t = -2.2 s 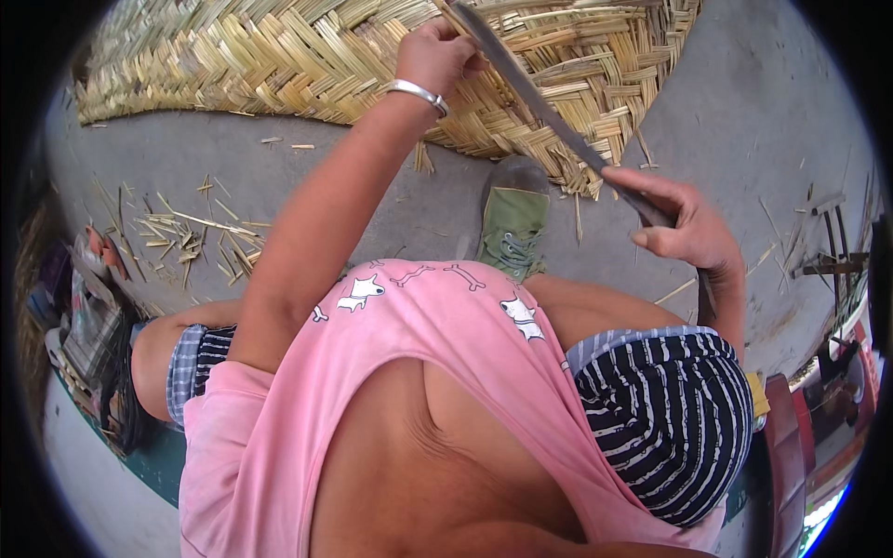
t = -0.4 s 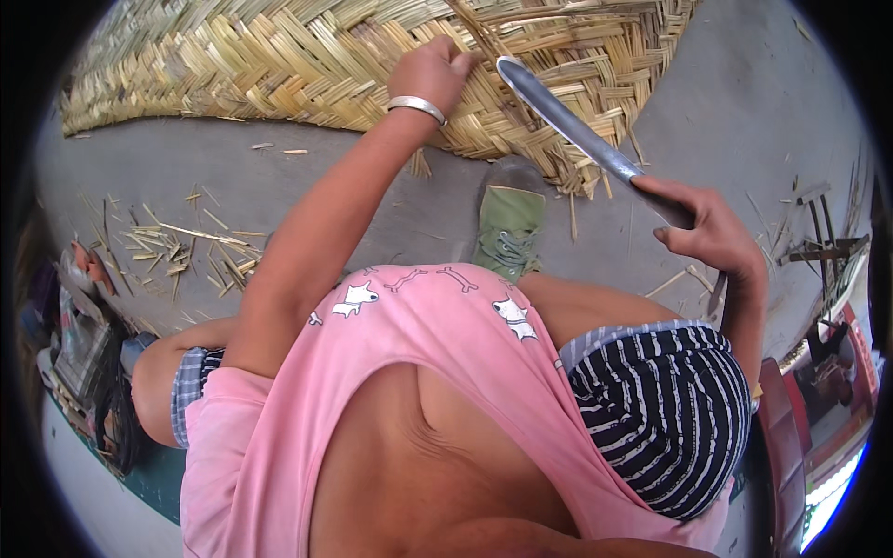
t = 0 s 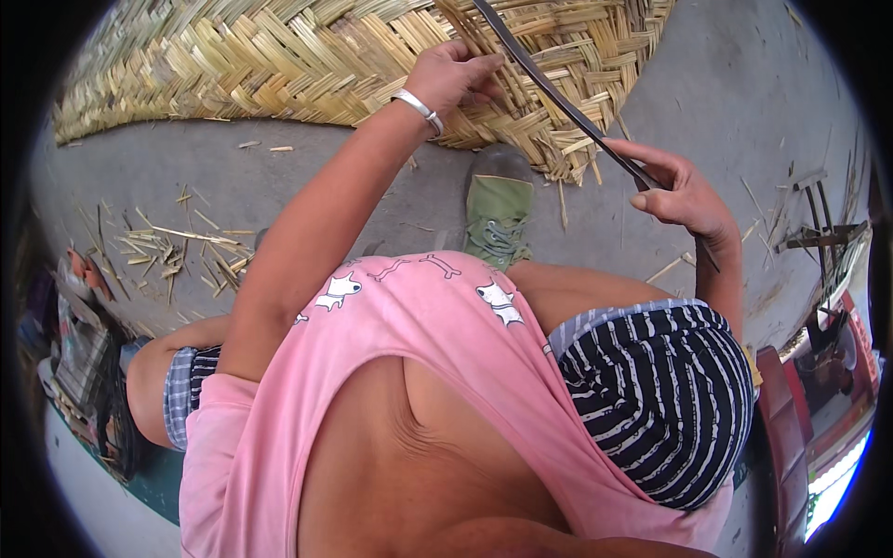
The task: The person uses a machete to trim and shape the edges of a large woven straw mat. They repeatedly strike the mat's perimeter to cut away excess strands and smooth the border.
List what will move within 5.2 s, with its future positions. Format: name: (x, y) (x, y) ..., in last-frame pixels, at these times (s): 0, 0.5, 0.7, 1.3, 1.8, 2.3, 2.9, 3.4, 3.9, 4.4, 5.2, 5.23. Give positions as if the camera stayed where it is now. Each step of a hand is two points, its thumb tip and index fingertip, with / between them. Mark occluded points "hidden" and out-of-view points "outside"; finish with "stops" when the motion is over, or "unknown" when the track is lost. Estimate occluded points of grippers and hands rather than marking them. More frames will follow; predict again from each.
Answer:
long dark steel machete: (572, 112) (585, 119) (570, 107) (573, 108) (549, 108) (537, 87) (538, 85) (535, 84) (538, 80) (574, 98) (488, 44) (480, 42)
left hand: (501, 58)/(495, 62) (499, 55)/(493, 70) (496, 47)/(488, 66) (485, 47)/(478, 65) (477, 48)/(470, 70) (511, 77)/(504, 93) (498, 50)/(496, 67) (493, 57)/(499, 77) (489, 38)/(477, 68) (507, 77)/(468, 83) (483, 111)/(453, 111) (484, 111)/(455, 111)
right hand: (645, 207)/(609, 148) (636, 192)/(609, 141) (627, 184)/(599, 133) (641, 179)/(609, 132) (600, 176)/(577, 127) (562, 134)/(544, 84) (565, 134)/(543, 84) (566, 134)/(543, 82) (569, 127)/(541, 75) (636, 178)/(610, 124) (545, 146)/(521, 87) (539, 140)/(512, 80)

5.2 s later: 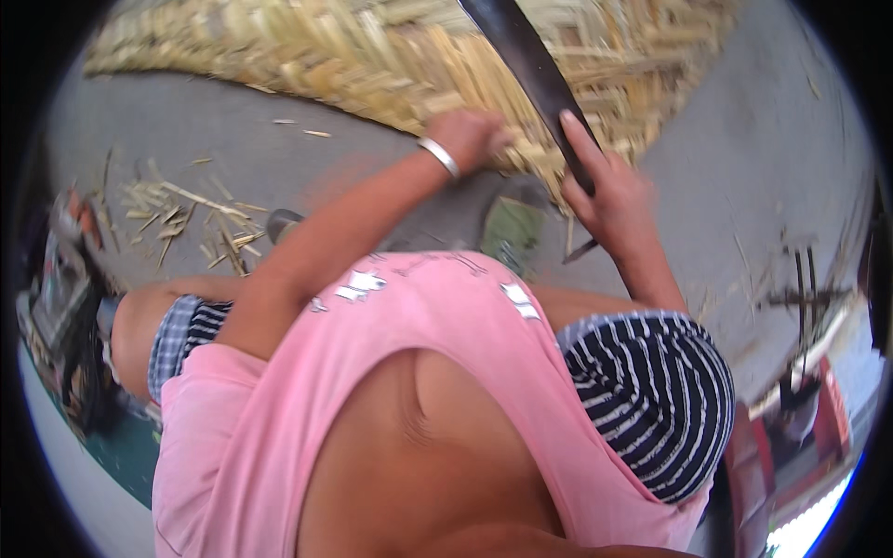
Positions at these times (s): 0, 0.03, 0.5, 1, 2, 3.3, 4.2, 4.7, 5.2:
long dark steel machete: (541, 81) (536, 77) (422, 28) (367, 24) (750, 129) outside outside outside hidden
left hand: (516, 138)/(488, 133) (517, 140)/(490, 133) (511, 137)/(502, 134) (528, 141)/(515, 143) (534, 152)/(511, 140) (657, 60)/(656, 19) unknown
right hand: (569, 182)/(563, 126) (566, 176)/(558, 119) (488, 70)/(438, 35) (432, 49)/(384, 17) (715, 173)/(736, 149) outside outside (694, 9)/outside outside

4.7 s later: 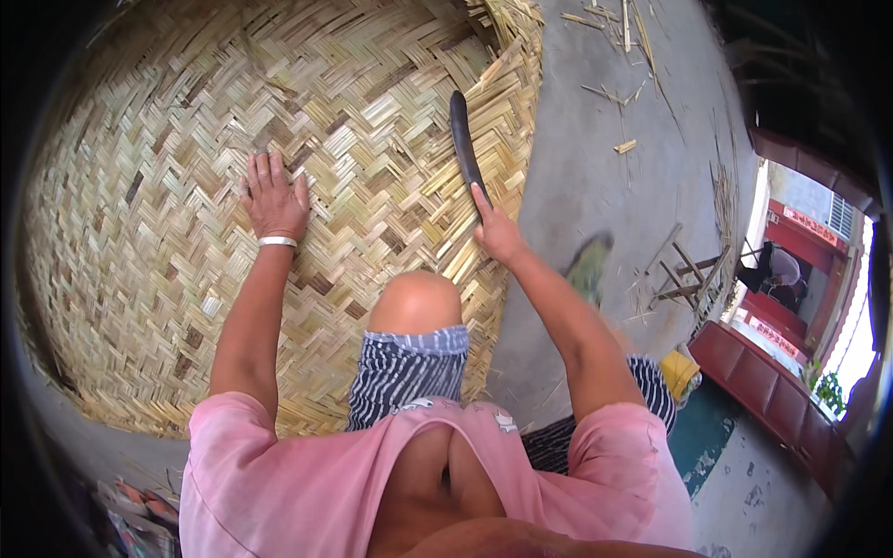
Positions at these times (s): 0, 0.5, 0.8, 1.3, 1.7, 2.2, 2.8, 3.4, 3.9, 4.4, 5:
long dark steel machete: (466, 156) (443, 152) (401, 137) (322, 136) (226, 148) (207, 155) (202, 147) (201, 187) (442, 335) (440, 288) (435, 282)
left hand: (301, 176)/(275, 151) (301, 176)/(276, 151) (299, 178)/(275, 152) (296, 188)/(272, 167) (295, 220)/(276, 216) (376, 253)/(357, 267) (367, 249)/(352, 258) (467, 367)/(455, 389) (492, 278)/(470, 302) (430, 362)/(423, 365) (421, 373)/(424, 370)
right hand: (481, 230)/(477, 185) (486, 220)/(465, 170) (497, 185)/(447, 151) (418, 125)/(359, 117) (275, 135)/(225, 145) (236, 155)/(197, 162) (231, 155)/(196, 151) (261, 143)/(220, 161) (468, 270)/(456, 317) (473, 233)/(453, 264) (474, 229)/(450, 259)

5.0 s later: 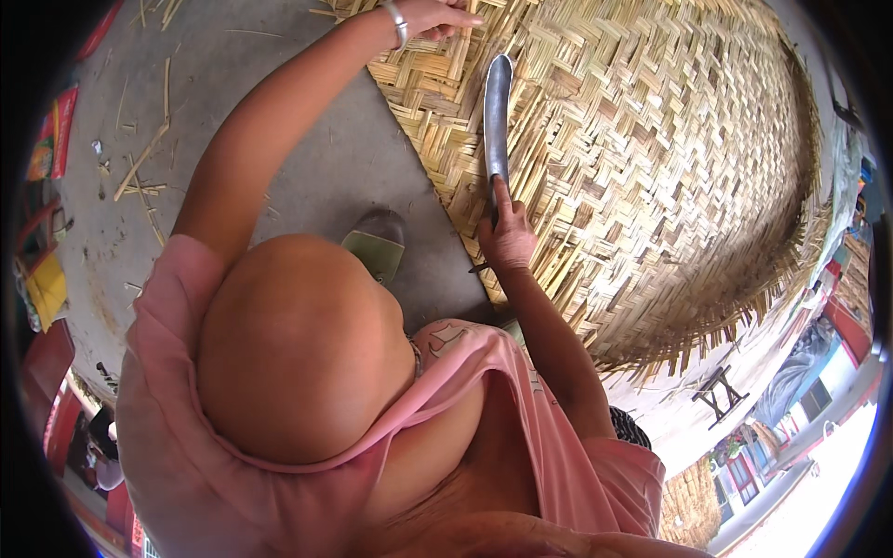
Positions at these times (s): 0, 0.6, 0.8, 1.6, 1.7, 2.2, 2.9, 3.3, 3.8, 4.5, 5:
long dark steel machete: (495, 142) (483, 128) (470, 96) (471, 53) (469, 51) (481, 54) (498, 183) (481, 201) (483, 204) (494, 98) (483, 73)
left hand: (479, 22)/(471, 23) (457, 30)/(451, 27) (452, 19)/(447, 19) (459, 13)/(441, 21) (458, 16)/(441, 23) (470, 19)/(444, 10) (489, 32)/(486, 34) (497, 41)/(485, 45) (491, 51)/(477, 46) (471, 50)/(457, 54) (469, 28)/(463, 38)
right hand: (490, 222)/(499, 178) (484, 213)/(493, 166) (470, 177)/(482, 133) (462, 103)/(473, 73) (460, 104)/(472, 72) (469, 109)/(477, 82) (536, 294)/(534, 239) (521, 306)/(516, 253) (522, 299)/(515, 247) (492, 168)/(503, 127) (472, 124)/(484, 89)

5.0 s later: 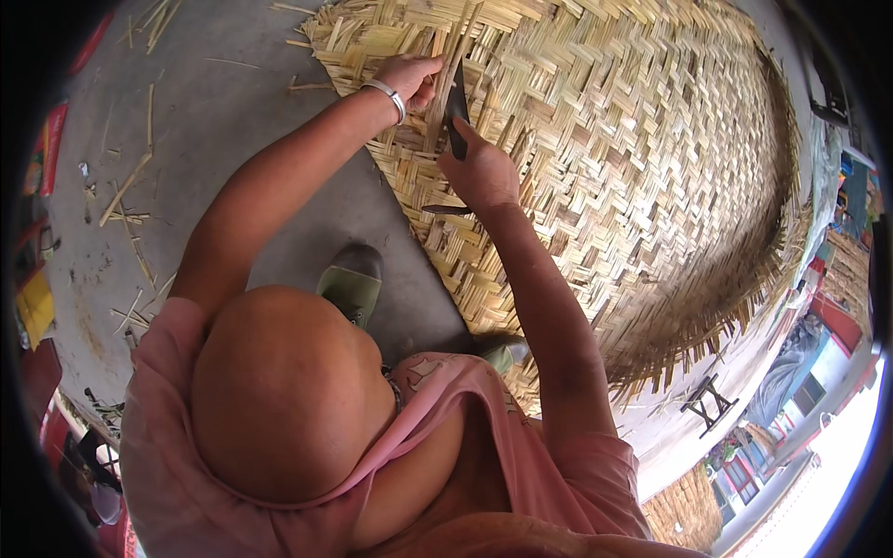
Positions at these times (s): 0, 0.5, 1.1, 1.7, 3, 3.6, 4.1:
long dark steel machete: (458, 106) (456, 107) (463, 144) (459, 116) (462, 105) (549, 182) (476, 182)
left hand: (445, 60)/(439, 69) (447, 66)/(432, 71) (459, 77)/(456, 66) (469, 65)/(450, 68) (456, 97)/(421, 91) (458, 89)/(447, 88) (455, 118)/(436, 123)
right hand: (447, 158)/(459, 121) (447, 157)/(459, 122) (463, 212)/(472, 171) (445, 169)/(460, 138) (448, 164)/(461, 128) (545, 274)/(555, 223) (485, 255)/(489, 213)

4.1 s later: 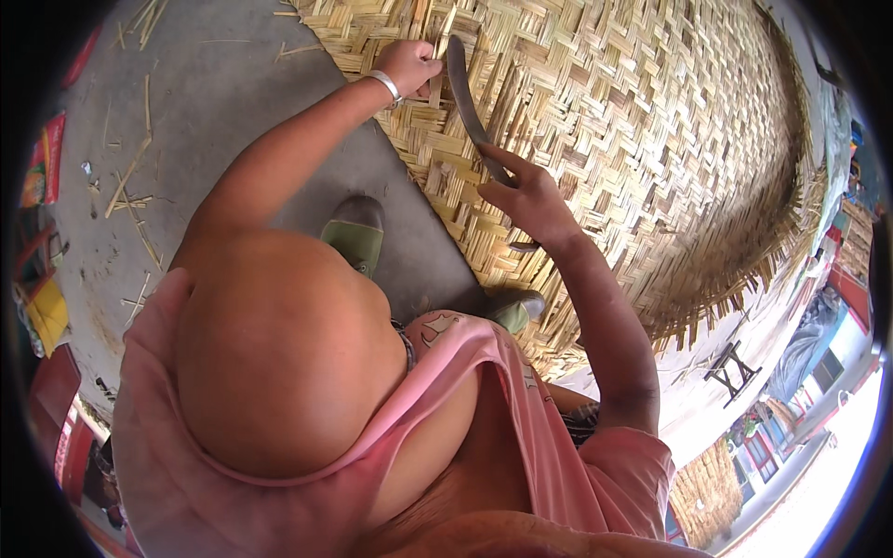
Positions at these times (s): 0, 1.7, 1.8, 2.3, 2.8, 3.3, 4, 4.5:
long dark steel machete: (470, 119) (490, 140) (497, 149) (495, 144) (491, 133) (479, 133) (481, 129) (473, 124)
left hand: (446, 66)/(429, 73) (446, 66)/(414, 65) (449, 61)/(420, 61) (466, 85)/(449, 89) (463, 83)/(450, 83) (454, 90)/(434, 91) (455, 67)/(442, 76) (459, 65)/(446, 76)
right hand: (485, 191)/(488, 151) (508, 210)/(507, 169) (527, 232)/(524, 187) (513, 221)/(512, 182) (503, 199)/(505, 166) (495, 206)/(496, 168) (499, 195)/(494, 159) (479, 195)/(486, 159)

